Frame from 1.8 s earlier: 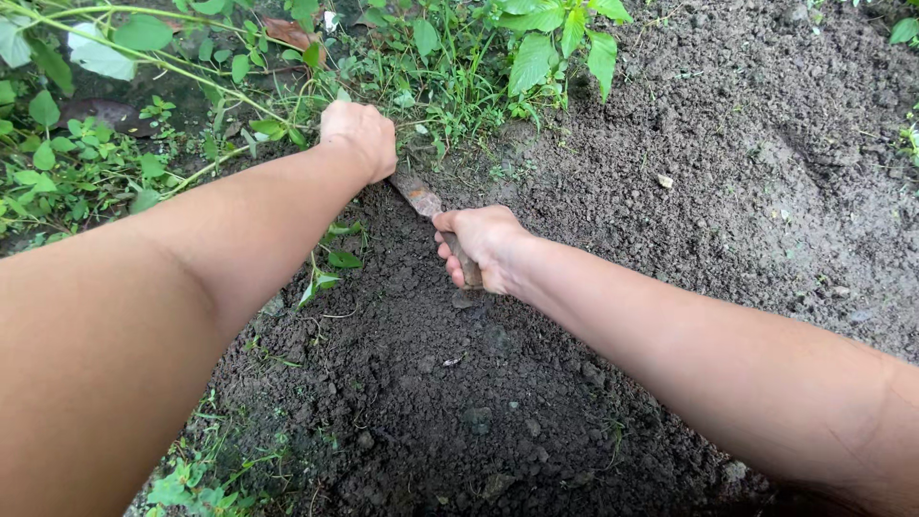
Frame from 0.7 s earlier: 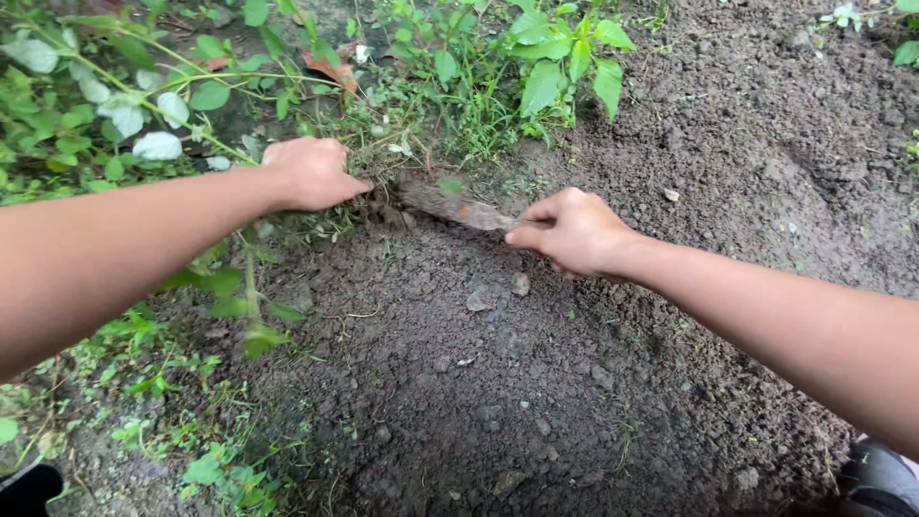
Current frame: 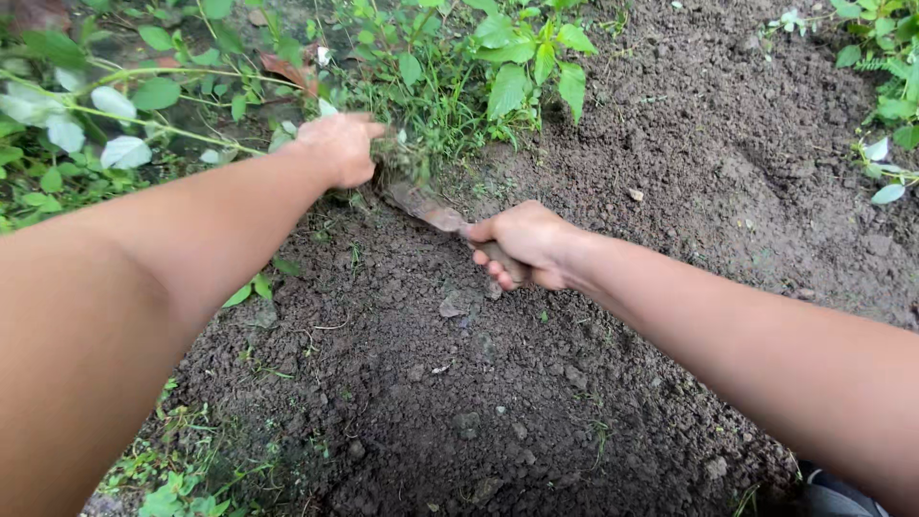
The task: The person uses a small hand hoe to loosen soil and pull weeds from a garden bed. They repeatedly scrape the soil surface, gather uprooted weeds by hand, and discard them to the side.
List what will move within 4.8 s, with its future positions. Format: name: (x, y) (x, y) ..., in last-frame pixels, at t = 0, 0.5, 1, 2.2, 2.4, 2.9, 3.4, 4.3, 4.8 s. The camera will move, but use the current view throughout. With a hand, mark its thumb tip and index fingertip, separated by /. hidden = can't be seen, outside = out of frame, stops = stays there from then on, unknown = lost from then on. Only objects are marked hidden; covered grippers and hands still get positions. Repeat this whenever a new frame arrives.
rusty hand hoe with wooden handle: (452, 224) (415, 213) (404, 200) (502, 223) (493, 217) (512, 222) (510, 234) (455, 235) (477, 241)
bunch of long leafy weeds: (237, 148) (253, 126) (222, 149) (187, 169) (206, 154) (210, 144) (204, 155) (206, 152) (156, 165)
left hand: (360, 165)/(387, 128) (355, 147)/(351, 118) (356, 138)/(347, 130) (339, 206)/(358, 163) (327, 185)/(343, 138) (325, 181)/(323, 139) (311, 179)/(309, 140) (315, 184)/(301, 163) (277, 106)/(235, 58)
right hand: (474, 231)/(477, 247) (417, 219)/(418, 232) (407, 209)/(411, 225) (534, 223)/(524, 214) (528, 216)/(527, 214) (533, 228)/(528, 215) (521, 255)/(526, 231) (499, 265)/(498, 256) (507, 255)/(500, 244)

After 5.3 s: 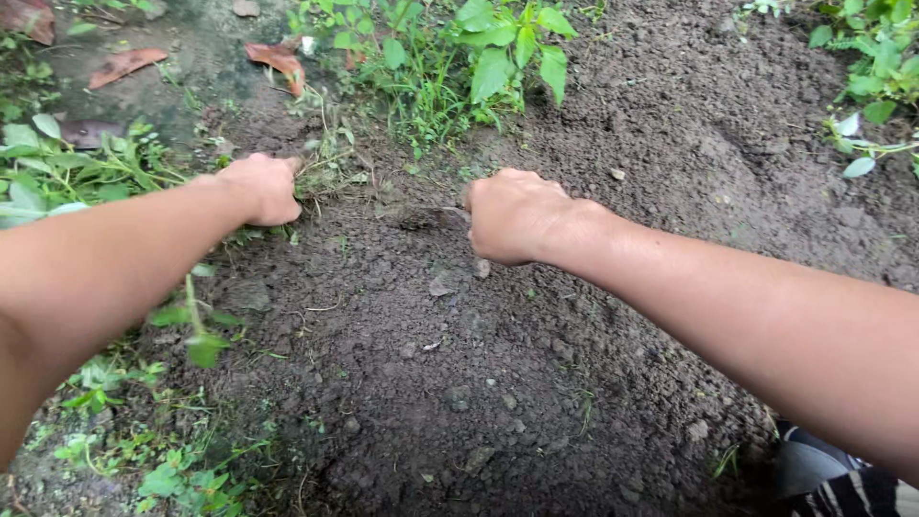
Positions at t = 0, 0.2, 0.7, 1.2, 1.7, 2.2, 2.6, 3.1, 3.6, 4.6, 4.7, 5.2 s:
rusty hand hoe with wooden handle: (459, 217) (478, 227) (569, 244) (538, 237) (523, 218) (553, 213) (527, 256) (531, 208) (542, 255) (568, 205) (553, 211) (494, 203)
bunch of long leafy weeds: (151, 184) (180, 172) (281, 186) (321, 181) (309, 189) (314, 171) (279, 219) (341, 218) (287, 190) (833, 176) stops
left hand: (298, 208)/(292, 175) (330, 212)/(323, 187) (443, 200)/(446, 154) (464, 196)/(455, 154) (461, 158)/(450, 144) (377, 101)/(347, 86) (428, 222)/(424, 185) (399, 141)/(372, 146) (416, 240)/(402, 173) (637, 77)/(621, 91) (545, 115)/(536, 123) (348, 225)/(346, 197)
right hand: (490, 231)/(487, 225) (484, 236)/(490, 240) (593, 246)/(597, 258) (548, 243)/(546, 257) (532, 230)/(528, 238) (580, 216)/(587, 235) (540, 259)/(543, 274) (555, 232)/(548, 232) (562, 270)/(558, 279) (586, 227)/(584, 234) (573, 229)/(574, 226) (522, 234)/(522, 207)

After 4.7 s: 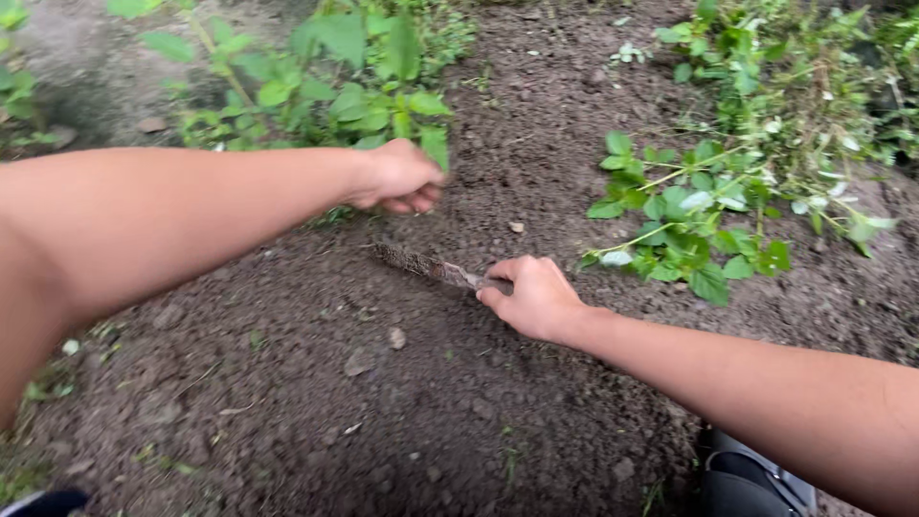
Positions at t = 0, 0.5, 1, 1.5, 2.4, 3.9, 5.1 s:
rusty hand hoe with wooden handle: (462, 277) (392, 284) (380, 262) (408, 255) (336, 258) (277, 241) (202, 376)
left hand: (445, 182)/(441, 188) (264, 319)/(263, 289) (388, 350)/(418, 310) (276, 304)/(295, 287) (305, 320)/(300, 284) (239, 382)/(228, 387) (102, 481)/(87, 472)
right hand: (483, 293)/(487, 287) (423, 312)/(424, 283) (405, 273)/(405, 250) (431, 267)/(435, 247) (355, 263)/(363, 253) (285, 228)/(296, 225) (220, 354)/(223, 361)

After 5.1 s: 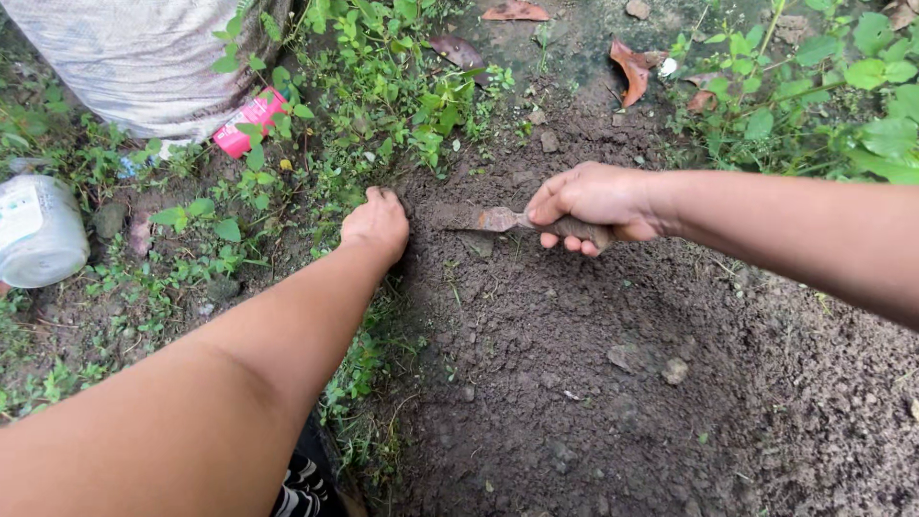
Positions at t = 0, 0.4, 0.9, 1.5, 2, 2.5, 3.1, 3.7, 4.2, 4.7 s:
rusty hand hoe with wooden handle: (514, 220) (489, 238) (451, 251) (482, 226) (458, 229) (520, 232) (451, 271) (545, 233) (580, 273) (545, 216)
bunch of small weeds with soil: (376, 194) (370, 202) (362, 210) (370, 220) (388, 230) (353, 214) (357, 269) (394, 185) (444, 281) (413, 193)
left hand: (392, 217)/(388, 203) (386, 214)/(381, 219) (371, 219)/(370, 204) (382, 213)/(375, 205) (388, 209)/(389, 197) (357, 196)/(350, 204) (356, 253)/(349, 248) (412, 179)/(405, 181) (424, 301)/(438, 269) (426, 199)/(412, 194)
right hand: (539, 218)/(532, 223) (509, 236)/(499, 240) (460, 259)/(458, 265) (494, 226)/(493, 236) (467, 247)/(469, 229) (541, 234)/(539, 242) (466, 276)/(464, 282) (569, 244)/(563, 223) (605, 277)/(598, 282) (570, 219)/(562, 222)

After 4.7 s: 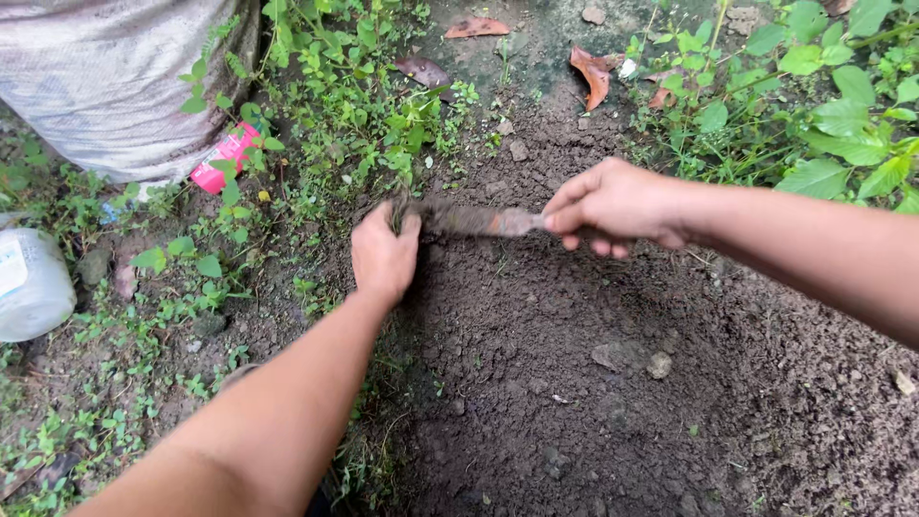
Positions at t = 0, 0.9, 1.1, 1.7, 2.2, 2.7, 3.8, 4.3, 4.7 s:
rusty hand hoe with wooden handle: (528, 223) (503, 205) (565, 205) (522, 192) (491, 178) (493, 175) (571, 208) (550, 182) (557, 171)
bunch of small weeds with soil: (399, 213) (391, 145) (409, 135) (421, 119) (403, 122) (412, 114) (435, 126) (481, 123) (477, 124)
dark purple dead leaf: (425, 75) (425, 75) (425, 75) (425, 75) (425, 75) (425, 75) (425, 75) (482, 63) (469, 79)
left hand: (412, 218)/(398, 214) (397, 154)/(394, 172) (425, 145)/(412, 155) (448, 155)/(459, 106) (432, 138)/(425, 139) (424, 142)/(416, 134) (469, 134)/(481, 99) (497, 141)/(498, 110) (471, 125)/(481, 99)
right hand: (553, 223)/(546, 227) (517, 216)/(514, 206) (591, 211)/(583, 215) (529, 198)/(529, 202) (498, 182)/(497, 190) (496, 187)/(500, 195) (587, 214)/(583, 221) (564, 189)/(563, 197) (564, 187)/(569, 185)

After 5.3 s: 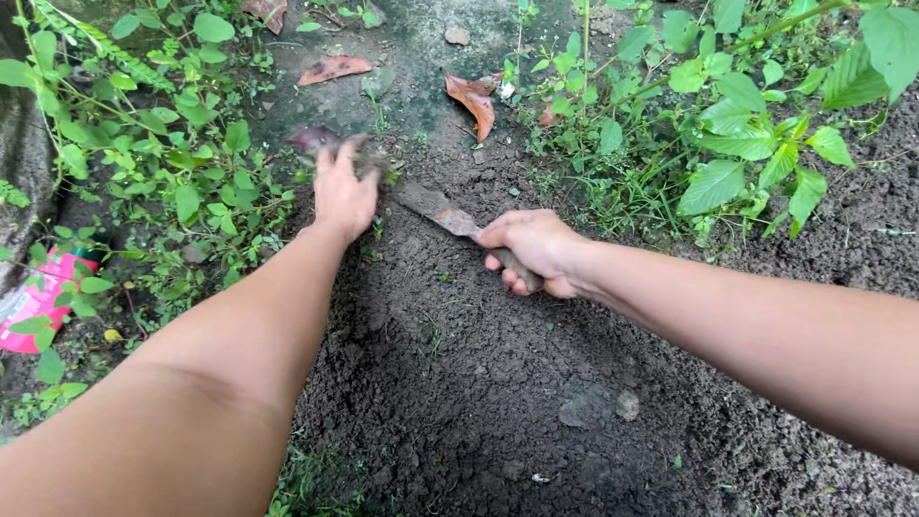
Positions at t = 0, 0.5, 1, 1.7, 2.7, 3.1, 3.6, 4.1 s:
rusty hand hoe with wooden handle: (471, 231) (485, 224) (463, 214) (502, 218) (439, 183) (452, 211) (395, 243) (376, 250)
bunch of small weeds with soil: (352, 172) (305, 156) (372, 158) (372, 165) (339, 165) (242, 165) (268, 232) (241, 245)
dark purple dead leaf: (313, 142) (299, 137) (332, 120) (344, 130) (285, 147) hidden hidden hidden
left hand: (369, 173)/(358, 141) (319, 126)/(307, 135) (400, 154)/(388, 125) (418, 151)/(386, 128) (342, 126)/(332, 125) (257, 134)/(226, 104) (283, 205)/(265, 195) (277, 229)/(263, 220)
right hand: (482, 236)/(480, 239) (495, 228)/(495, 238) (474, 216)/(475, 226) (516, 226)/(512, 232) (454, 204)/(464, 201) (475, 219)/(474, 223) (410, 257)/(417, 259) (389, 251)/(396, 257)

